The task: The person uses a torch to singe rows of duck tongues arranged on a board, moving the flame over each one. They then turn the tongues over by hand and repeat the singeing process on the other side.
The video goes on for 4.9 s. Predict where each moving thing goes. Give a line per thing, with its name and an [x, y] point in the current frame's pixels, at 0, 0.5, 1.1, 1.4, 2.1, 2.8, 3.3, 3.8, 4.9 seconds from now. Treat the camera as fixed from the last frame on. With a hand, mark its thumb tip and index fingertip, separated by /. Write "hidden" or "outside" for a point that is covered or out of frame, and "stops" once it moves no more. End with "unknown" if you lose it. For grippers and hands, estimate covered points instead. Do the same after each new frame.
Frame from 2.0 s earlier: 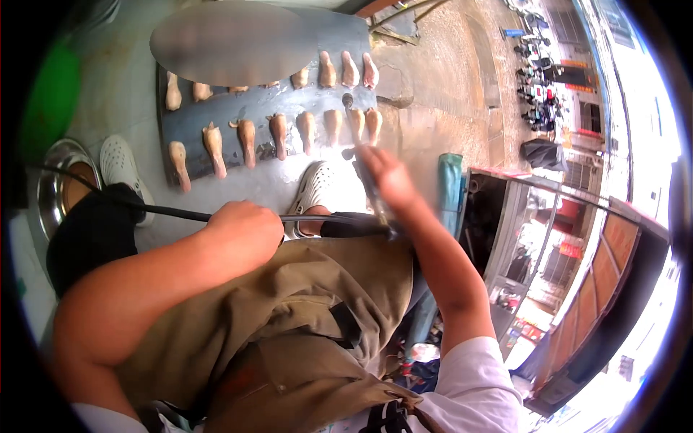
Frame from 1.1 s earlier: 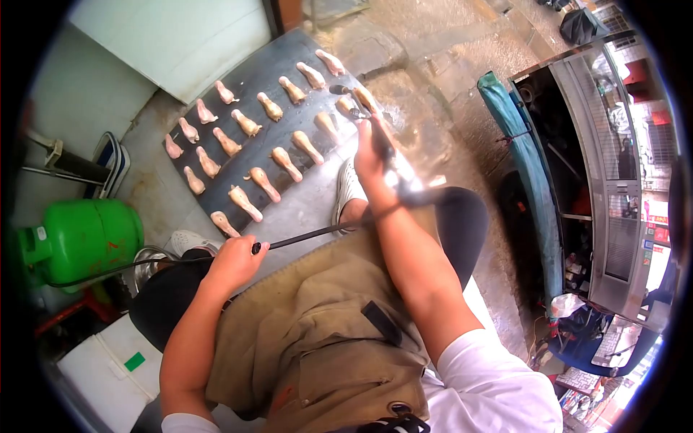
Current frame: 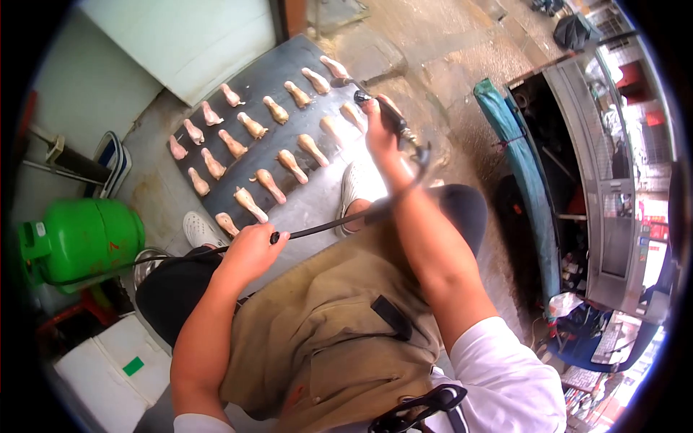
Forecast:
gas torch with black handle: [388, 114] [373, 45] [340, 28] [336, 27] [325, 25] [340, 52] [323, 244] [282, 305] [330, 17]
black gas hose: [309, 231] [318, 171] [295, 151] [286, 149] [281, 147] [250, 170] [222, 263] [215, 290] [311, 177]
small black lighter: [275, 237] [291, 185] [276, 172] [272, 170] [268, 170] [228, 117] [226, 107] hidden [284, 192]
left hand: [286, 238]/[270, 240] [300, 183]/[286, 191] [283, 168]/[267, 170] [277, 167]/[261, 169] [271, 167]/[256, 169] [237, 111]/[228, 132] [231, 108]/[225, 114] [212, 114]/[204, 121] [288, 189]/[278, 211]
right hand: [369, 104]/[371, 96] [344, 45]/[350, 44] [316, 32]/[321, 35] [310, 33]/[320, 33] [301, 32]/[311, 32] [315, 59]/[326, 37] [320, 294]/[329, 209] [284, 326]/[274, 259] [307, 26]/[314, 26]

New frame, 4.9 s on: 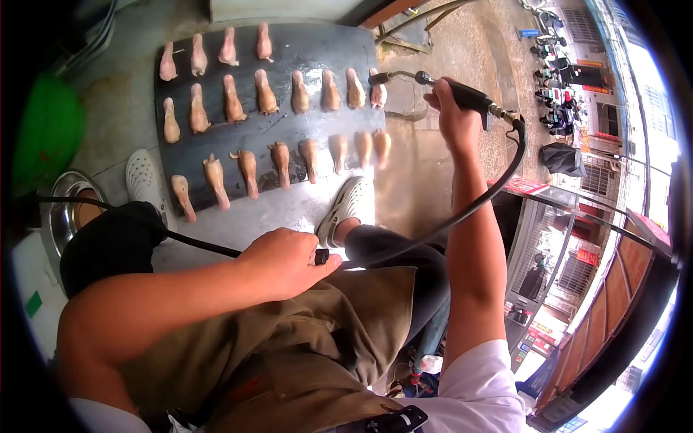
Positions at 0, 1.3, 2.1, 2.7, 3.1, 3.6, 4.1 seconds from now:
gas torch with black handle: [463, 95] [374, 147] [377, 131] [380, 125] [382, 126] [376, 128] [382, 165]
black gas hose: [363, 262] [331, 258] [335, 255] [333, 254] [334, 256] [335, 255] [334, 267]
small black lighter: [322, 257] [315, 274] [314, 272] [311, 270] [312, 271] [311, 270] [312, 278]
left hand: [335, 263]/[301, 268] [327, 279]/[299, 272] [328, 277]/[299, 268] [327, 275]/[297, 268] [329, 276]/[299, 268] [329, 274]/[297, 268] [329, 285]/[295, 278]
right hand: [440, 84]/[437, 80] [374, 150]/[373, 135] [380, 135]/[374, 115] [385, 126]/[379, 104] [388, 128]/[381, 106] [384, 128]/[380, 111] [379, 158]/[385, 150]

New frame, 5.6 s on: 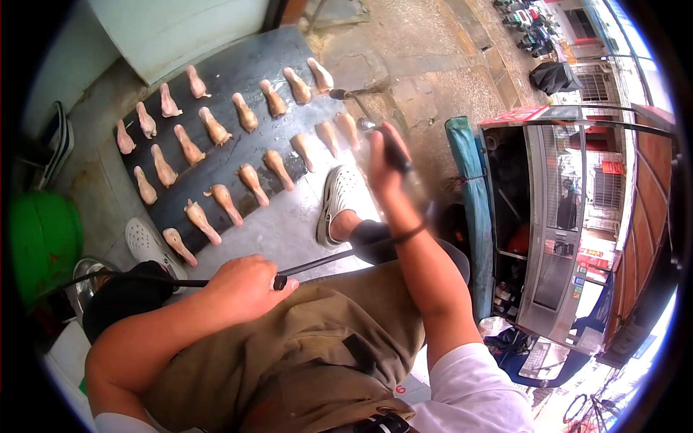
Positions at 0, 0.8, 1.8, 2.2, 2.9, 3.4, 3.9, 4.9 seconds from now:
gas torch with black handle: [391, 148] [406, 142] [413, 137] [414, 98] [403, 73] [397, 66] [381, 49] [404, 59]
black gas hose: [309, 265] [307, 263] [306, 263] [306, 255] [288, 248] [287, 247] [279, 241] [284, 235]
small black lighter: [279, 283] [279, 279] [277, 278] [277, 271] [264, 267] [262, 269] [259, 266] [260, 263]
left hand: [294, 285]/[264, 286] [293, 282]/[264, 283] [290, 281]/[263, 282] [291, 271]/[263, 276] [281, 265]/[252, 272] [278, 266]/[250, 272] [275, 262]/[248, 265] [279, 261]/[252, 262]
right hand: [374, 135]/[383, 125] [390, 128]/[396, 121] [398, 119]/[400, 114] [389, 88]/[394, 80] [376, 65]/[379, 59] [368, 59]/[372, 54] [352, 45]/[358, 44] [375, 54]/[379, 55]

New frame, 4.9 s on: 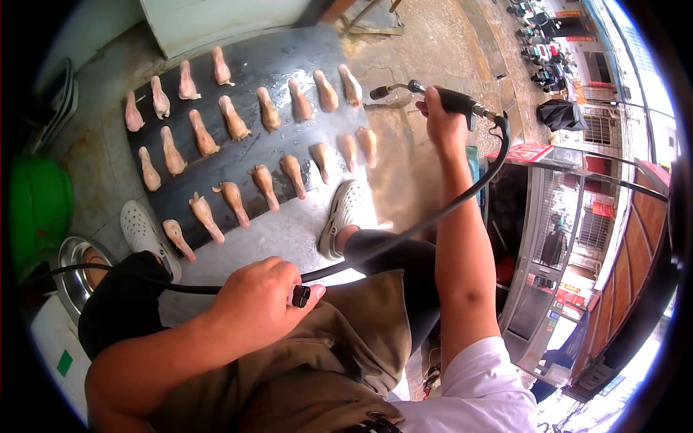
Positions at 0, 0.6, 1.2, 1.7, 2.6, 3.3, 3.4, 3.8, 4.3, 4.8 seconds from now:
gas torch with black handle: [453, 101] [140, 32] hidden [26, 167] [29, 189] [28, 194] [27, 198] [28, 197] [75, 244] [108, 258]
black gas hose: [327, 271] [231, 327] [157, 312] [163, 305] [178, 302] [182, 300] [181, 301] [182, 302] [221, 323] [239, 316]
left hand: [320, 296]/[289, 293] [290, 363]/[285, 354] [143, 383]/[150, 367] [139, 376]/[151, 358] [164, 371]/[175, 352] [170, 365]/[182, 348] [168, 366]/[180, 347] [169, 367]/[178, 343] [257, 404]/[254, 367] [279, 385]/[278, 351]
right hand: [428, 89]/[428, 89] [111, 68]/[126, 55] [23, 210]/[27, 198] [38, 184]/[43, 175] [38, 210]/[44, 190] [37, 215]/[43, 197] [37, 220]/[43, 202] [37, 218]/[43, 201] [73, 241]/[68, 239] [105, 245]/[91, 246]

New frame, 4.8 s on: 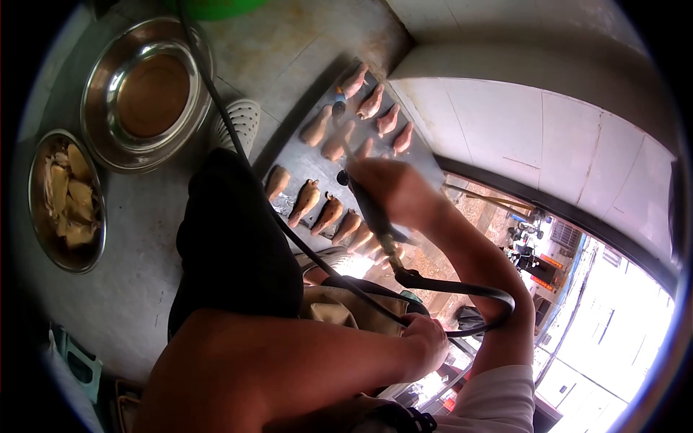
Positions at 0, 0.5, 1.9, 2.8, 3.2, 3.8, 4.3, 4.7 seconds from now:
gas torch with black handle: [368, 206] [365, 207] [400, 26] [411, 36] [425, 40] [447, 51] [408, 192] [382, 222]
black gas hose: [388, 313] [386, 313] [419, 292] [415, 293] [412, 293] [408, 294] [364, 307] [361, 304]
left hand: [426, 354]/[418, 340] [425, 353]/[416, 339] [460, 332]/[459, 314] [462, 335]/[454, 314] [456, 330]/[451, 316] [449, 334]/[446, 318] [384, 353]/[387, 336] [379, 344]/[377, 331]
right hand: [362, 187]/[350, 167] [360, 187]/[350, 169] [368, 42]/[372, 41] [381, 46]/[385, 48] [394, 45]/[395, 49] [415, 52]/[413, 51] [392, 175]/[395, 158] [380, 204]/[380, 183]

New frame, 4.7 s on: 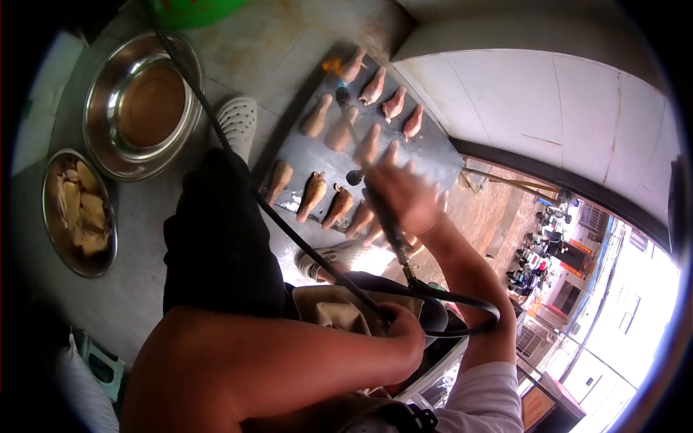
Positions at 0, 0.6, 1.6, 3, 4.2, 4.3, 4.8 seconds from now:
gas torch with black handle: [379, 211] [414, 182] [471, 103] [453, 84] [418, 160] [421, 156] [438, 54]
black gas hose: [368, 301] [370, 300] [381, 298] [395, 291] [395, 296] [395, 297] [408, 287]
left hand: [387, 344]/[386, 330] [388, 330]/[390, 313] [406, 335]/[403, 316] [424, 331]/[423, 313] [416, 336]/[415, 319] [417, 335]/[416, 318] [431, 322]/[435, 301]
right hand: [377, 191]/[372, 167] [400, 162]/[400, 149] [443, 89]/[442, 78] [419, 84]/[418, 68] [399, 140]/[393, 129] [399, 142]/[396, 128] [407, 60]/[409, 53]

